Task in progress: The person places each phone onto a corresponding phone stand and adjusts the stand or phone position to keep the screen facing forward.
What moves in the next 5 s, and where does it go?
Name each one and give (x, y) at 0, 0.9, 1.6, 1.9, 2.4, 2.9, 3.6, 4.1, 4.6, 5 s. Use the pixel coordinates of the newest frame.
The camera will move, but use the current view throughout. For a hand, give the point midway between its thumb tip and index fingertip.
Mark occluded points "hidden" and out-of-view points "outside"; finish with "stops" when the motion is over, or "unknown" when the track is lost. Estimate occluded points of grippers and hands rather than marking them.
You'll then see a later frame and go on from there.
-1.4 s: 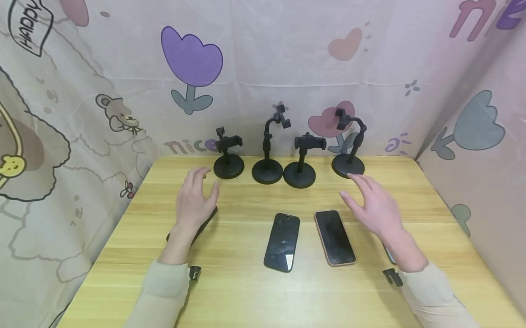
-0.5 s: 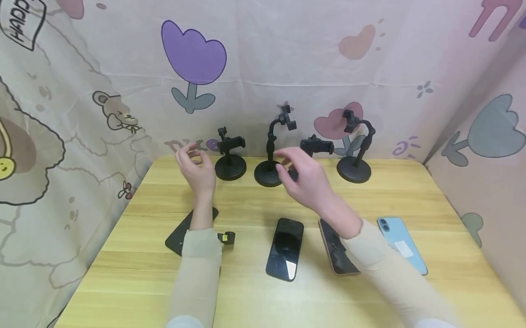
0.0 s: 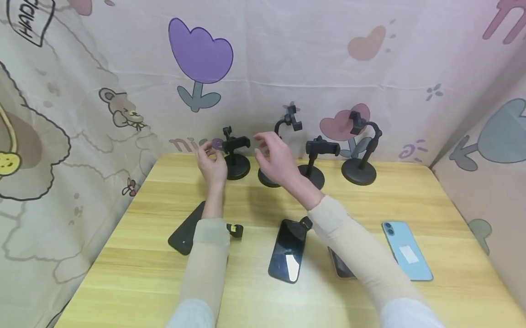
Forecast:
short black phone stand: (233, 155) (239, 157) (239, 160) stops
left hand: (207, 146) (226, 145) (228, 147) (227, 149) (220, 150) (214, 145) (215, 151) (216, 149) (208, 169) (207, 197)
right hand: (249, 143) (240, 143) (241, 150) stops

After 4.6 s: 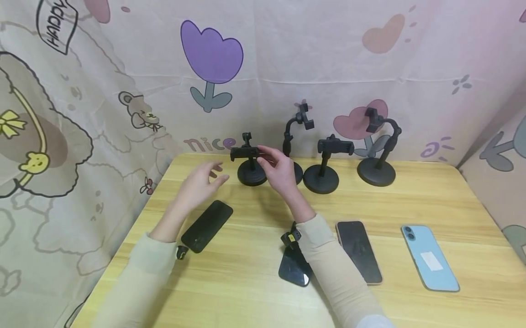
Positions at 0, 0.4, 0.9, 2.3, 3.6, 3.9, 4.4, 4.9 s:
black phone in black case: (207, 226) (207, 226) (213, 227) (239, 195) (264, 155) (262, 156) (261, 154) (271, 160)
short black phone stand: (250, 161) (252, 161) (253, 162) (252, 161) (243, 146) stops
left hand: (219, 169) (219, 196) (215, 214) (234, 185) (273, 149) (263, 144) (261, 150) (268, 157)
right hand: (252, 152) (253, 152) (253, 152) (253, 152) (276, 145) (274, 146) (274, 148) (290, 140)

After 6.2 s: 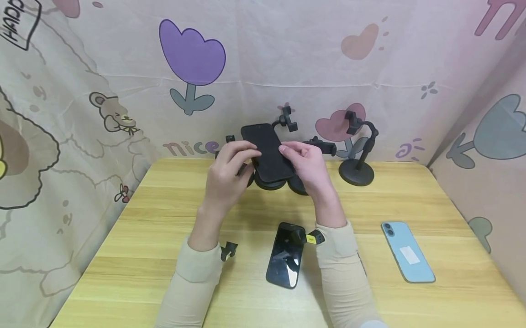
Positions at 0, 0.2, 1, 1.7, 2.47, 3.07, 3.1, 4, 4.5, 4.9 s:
black phone in black case: (268, 153) (267, 150) (260, 145) (264, 147) (274, 133) (272, 134) (272, 134) (231, 128) stops
short black phone stand: (229, 148) (229, 148) (229, 148) (229, 148) (229, 148) (235, 164) stops
left hand: (248, 154) (234, 144) (240, 145) (243, 145) (205, 146) (210, 155) stops
right hand: (275, 146) (274, 144) (268, 144) (263, 153) (273, 142) (270, 141) (269, 141) (231, 131) (233, 134) (234, 138)

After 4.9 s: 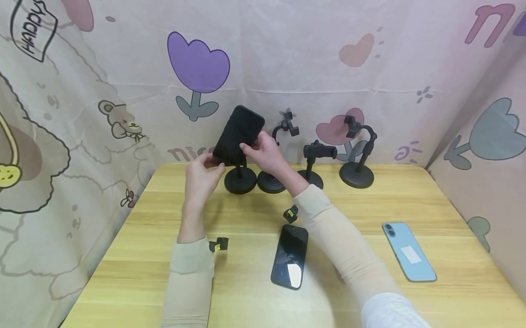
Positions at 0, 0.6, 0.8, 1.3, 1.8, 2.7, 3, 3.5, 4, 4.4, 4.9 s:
black phone in black case: (238, 135) (239, 136) (239, 136) (239, 135) (238, 136) (228, 141) (226, 140) (225, 140) (226, 141) (227, 151) (228, 152)
right hand: (238, 142) (237, 143) (237, 142) (237, 142) (235, 140) (227, 143) (227, 133) (231, 120) (231, 123) (230, 135) (230, 136)

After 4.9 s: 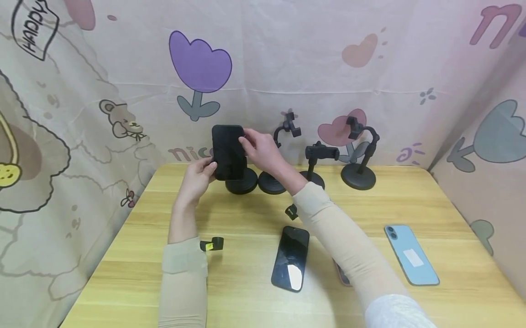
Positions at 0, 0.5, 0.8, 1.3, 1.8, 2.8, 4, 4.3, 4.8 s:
black phone stand with curved arm: (276, 141) (276, 141) (276, 141) (276, 141) (276, 141) (276, 141) (273, 156) (273, 160) (273, 160)
left hand: (209, 160) (209, 160) (209, 160) (210, 161) (210, 161) (209, 160) (209, 160) (208, 160) (206, 147)
right hand: (232, 136) (232, 138) (232, 138) (233, 139) (233, 140) (270, 153) (270, 154) (268, 159) (268, 160)

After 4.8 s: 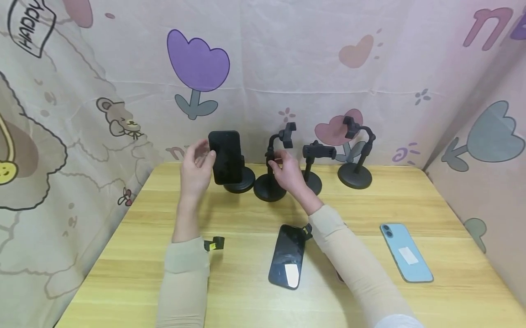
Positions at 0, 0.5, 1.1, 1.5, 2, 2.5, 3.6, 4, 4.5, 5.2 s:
black phone stand with curved arm: (270, 159) (271, 159) (280, 152) (279, 153) (279, 153) (275, 161) (271, 162) stops
left hand: (203, 145) (241, 133) (283, 141) (286, 142) (285, 142) (276, 146) (264, 146) (258, 144) (253, 141) (253, 139)
right hand: (266, 159) (265, 158) (267, 161) (269, 162) (270, 163) (270, 156) (281, 141) stops

